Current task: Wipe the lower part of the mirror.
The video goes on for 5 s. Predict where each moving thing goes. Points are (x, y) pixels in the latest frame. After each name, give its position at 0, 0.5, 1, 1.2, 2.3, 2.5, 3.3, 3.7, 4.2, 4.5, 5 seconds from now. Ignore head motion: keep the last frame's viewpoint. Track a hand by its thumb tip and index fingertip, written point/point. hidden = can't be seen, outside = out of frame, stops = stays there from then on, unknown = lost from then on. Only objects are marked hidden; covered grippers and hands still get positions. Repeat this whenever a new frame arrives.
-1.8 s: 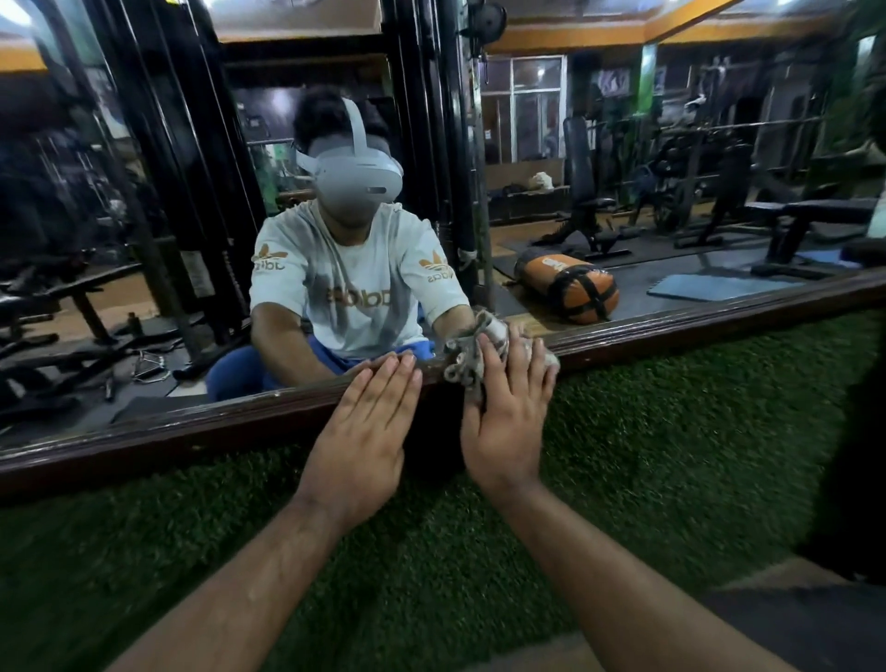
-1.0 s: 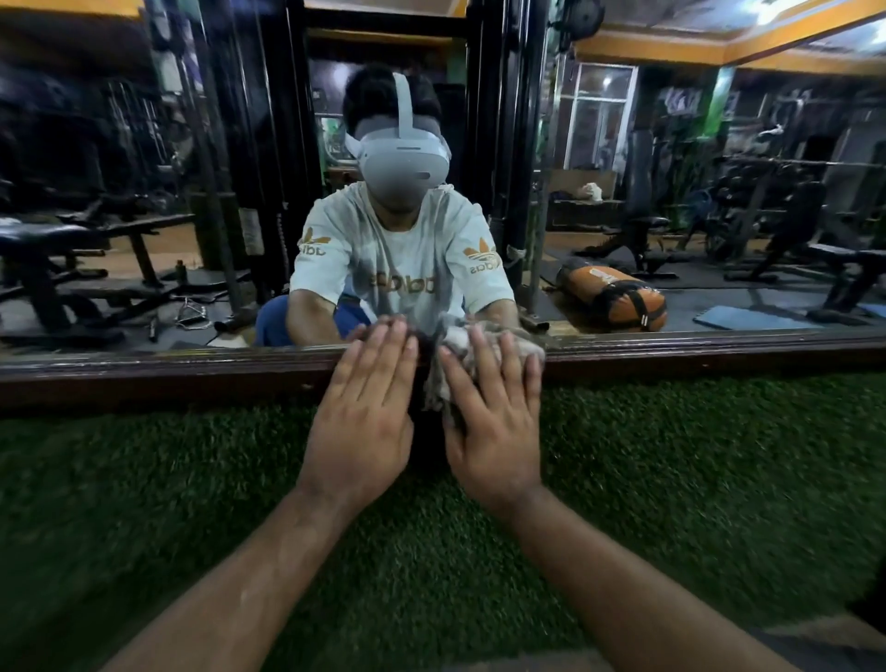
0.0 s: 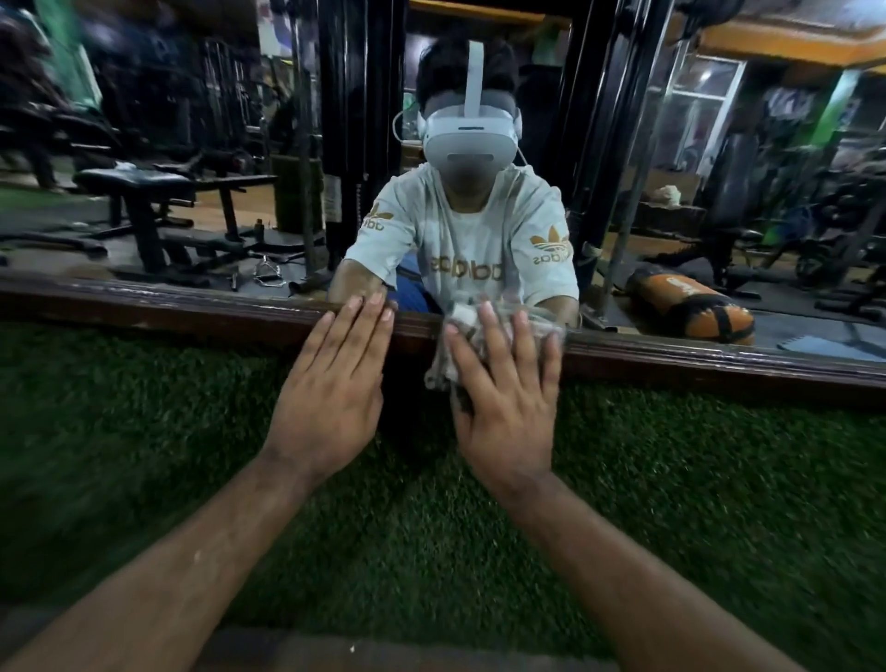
grey plaid cleaning cloth: (490, 346) (421, 337) (355, 323) (348, 319) (236, 319) (214, 318) (92, 315) (23, 296) outside outside outside
left hand: (374, 374)/(380, 306) (321, 361)/(333, 304) (268, 333)/(289, 287) (264, 330)/(287, 286) (140, 358)/(142, 282) (124, 360)/(124, 284) (16, 356)/(9, 276) outside outside outside outside
right hand: (455, 368)/(458, 318) (402, 363)/(402, 305) (319, 349)/(332, 302) (310, 344)/(326, 301) (198, 333)/(206, 294) (171, 341)/(174, 287) (56, 341)/(61, 293) outside/(6, 277) outside outside outside

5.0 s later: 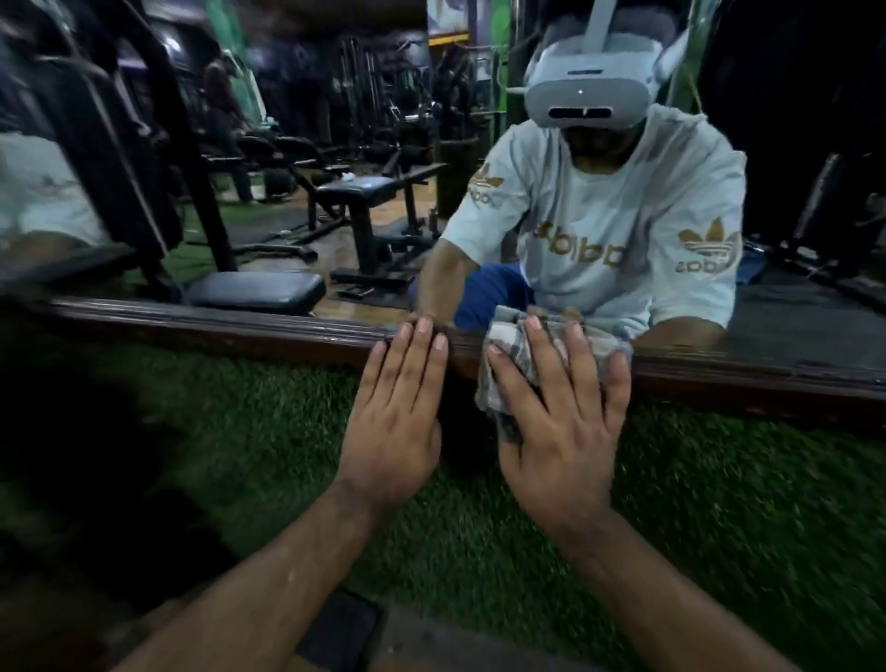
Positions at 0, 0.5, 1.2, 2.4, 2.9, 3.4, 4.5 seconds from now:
grey plaid cleaning cloth: (545, 363) (481, 357) (362, 342) (194, 329) (166, 333) (143, 327) (118, 326)
left hand: (426, 404)/(432, 332) (386, 400)/(399, 333) (243, 385)/(220, 319) (171, 350)/(148, 305) (144, 349)/(113, 300) (141, 361)/(82, 305) (98, 357)/(65, 309)
right hand: (507, 397)/(502, 336) (453, 398)/(438, 330) (350, 375)/(325, 315) (200, 351)/(158, 305) (168, 354)/(138, 317) (133, 360)/(116, 320) (106, 354)/(94, 318)

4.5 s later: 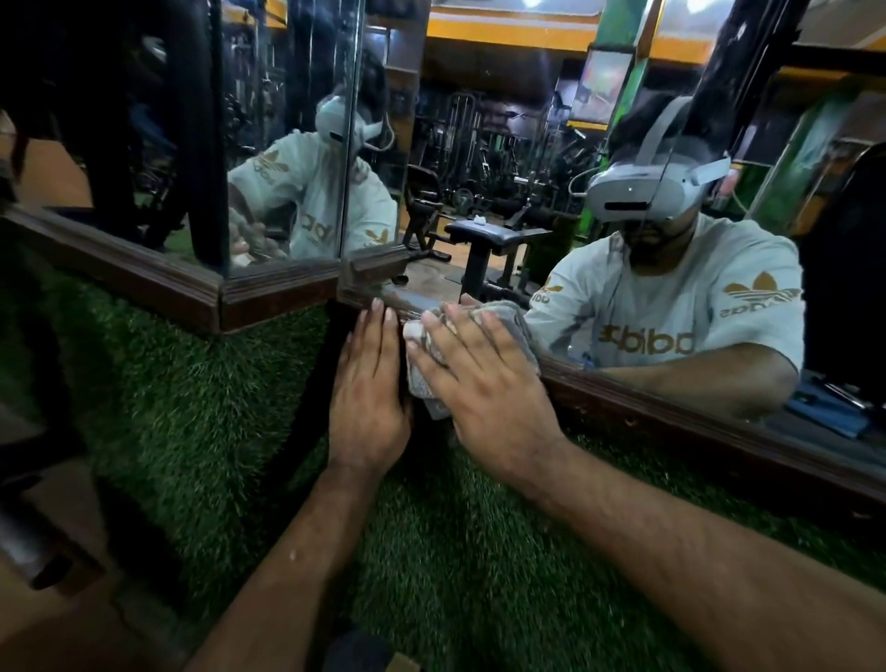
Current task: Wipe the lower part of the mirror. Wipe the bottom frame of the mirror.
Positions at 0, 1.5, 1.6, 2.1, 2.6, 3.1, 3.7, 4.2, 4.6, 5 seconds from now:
grey plaid cleaning cloth: (465, 355) (417, 307) (396, 314) (502, 151) hidden hidden hidden hidden hidden hidden
left hand: (395, 375)/(384, 311) (326, 312)/(321, 248) (334, 318)/(334, 261) (355, 58)/(352, 54) unknown
right hand: (455, 388)/(426, 334) (382, 367)/(388, 355) (393, 369)/(386, 368) (521, 106)/(451, 93) unknown

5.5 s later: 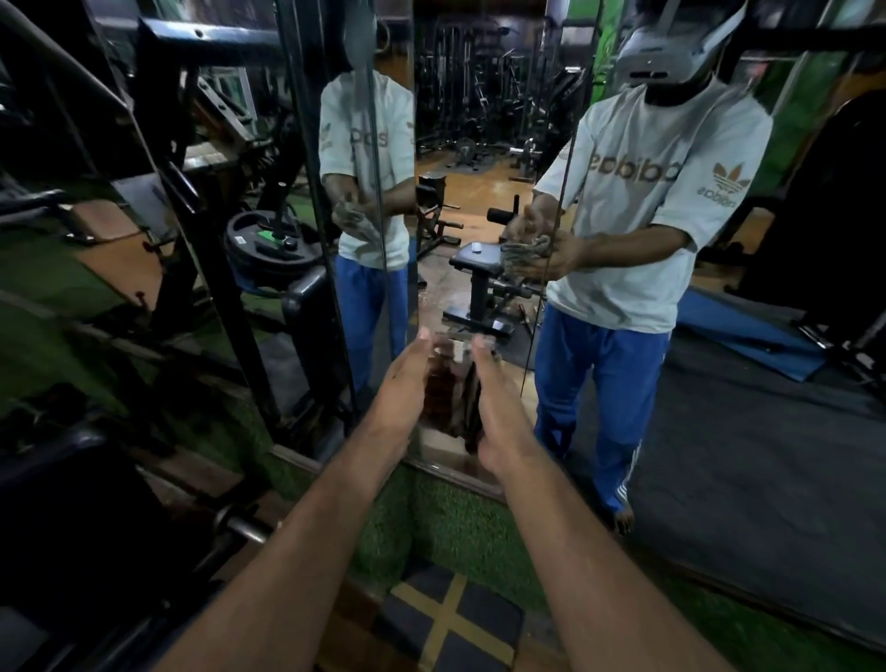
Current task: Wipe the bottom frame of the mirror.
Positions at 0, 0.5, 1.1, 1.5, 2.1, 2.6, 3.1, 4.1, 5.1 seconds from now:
grey plaid cleaning cloth: (451, 388) (502, 343) outside outside outside outside outside outside outside
left hand: (427, 328)/(464, 344) (497, 348)/(524, 332) outside outside outside outside outside outside outside
right hand: (469, 342)/(447, 354) (508, 318)/(484, 324) outside outside outside outside outside outside outside

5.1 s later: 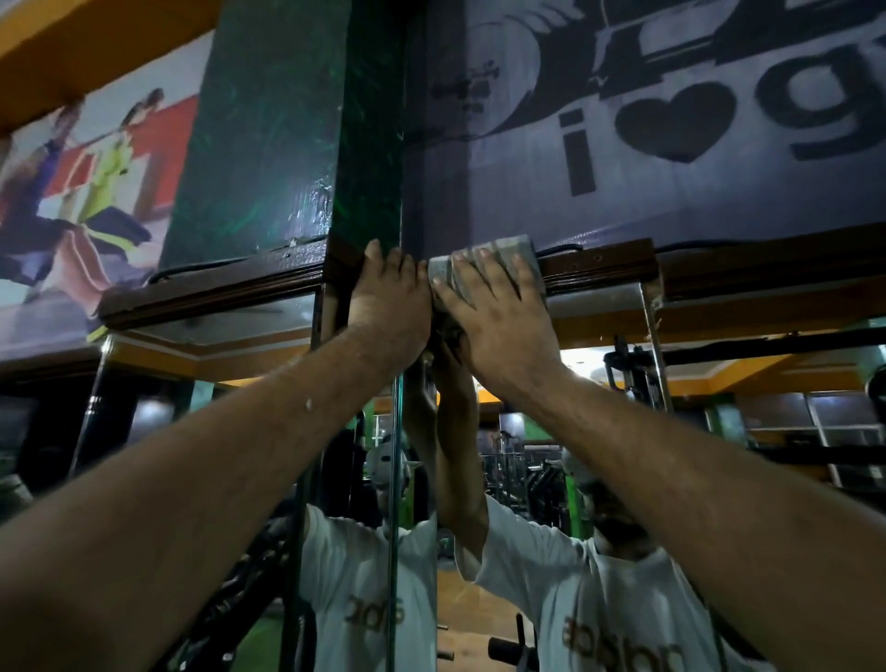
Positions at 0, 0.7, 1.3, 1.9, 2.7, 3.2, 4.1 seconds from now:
grey plaid cleaning cloth: (485, 269) (548, 258) (614, 255) (768, 243) outside outside outside
left hand: (422, 300)/(420, 250) (493, 296)/(493, 249) (576, 290)/(559, 240) (669, 283)/(647, 238) (792, 272)/(774, 263) (885, 245)/(864, 252) outside/(865, 243)
right hand: (452, 324)/(446, 274) (531, 303)/(513, 250) (597, 277)/(583, 224) (720, 292)/(732, 218) (880, 295)/(845, 219) outside outside

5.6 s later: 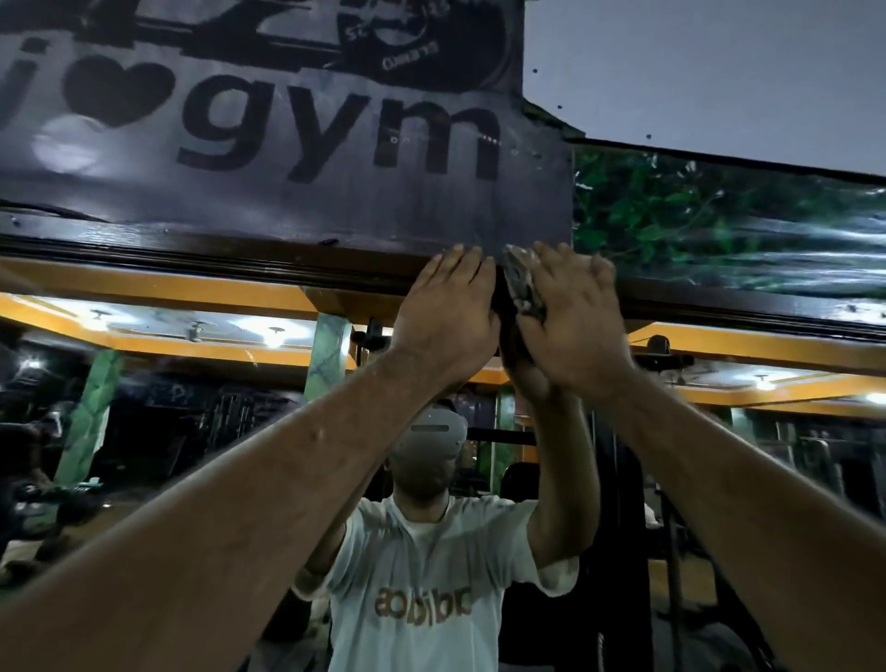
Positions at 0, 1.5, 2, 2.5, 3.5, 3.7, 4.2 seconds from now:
grey plaid cleaning cloth: (526, 280) (809, 307) outside outside outside outside outside
left hand: (498, 295)/(489, 247) (788, 326)/(764, 278) (850, 328)/(827, 291) outside outside outside outside
right hand: (517, 308)/(519, 257) (827, 334)/(808, 283) outside/(884, 293) outside outside outside outside

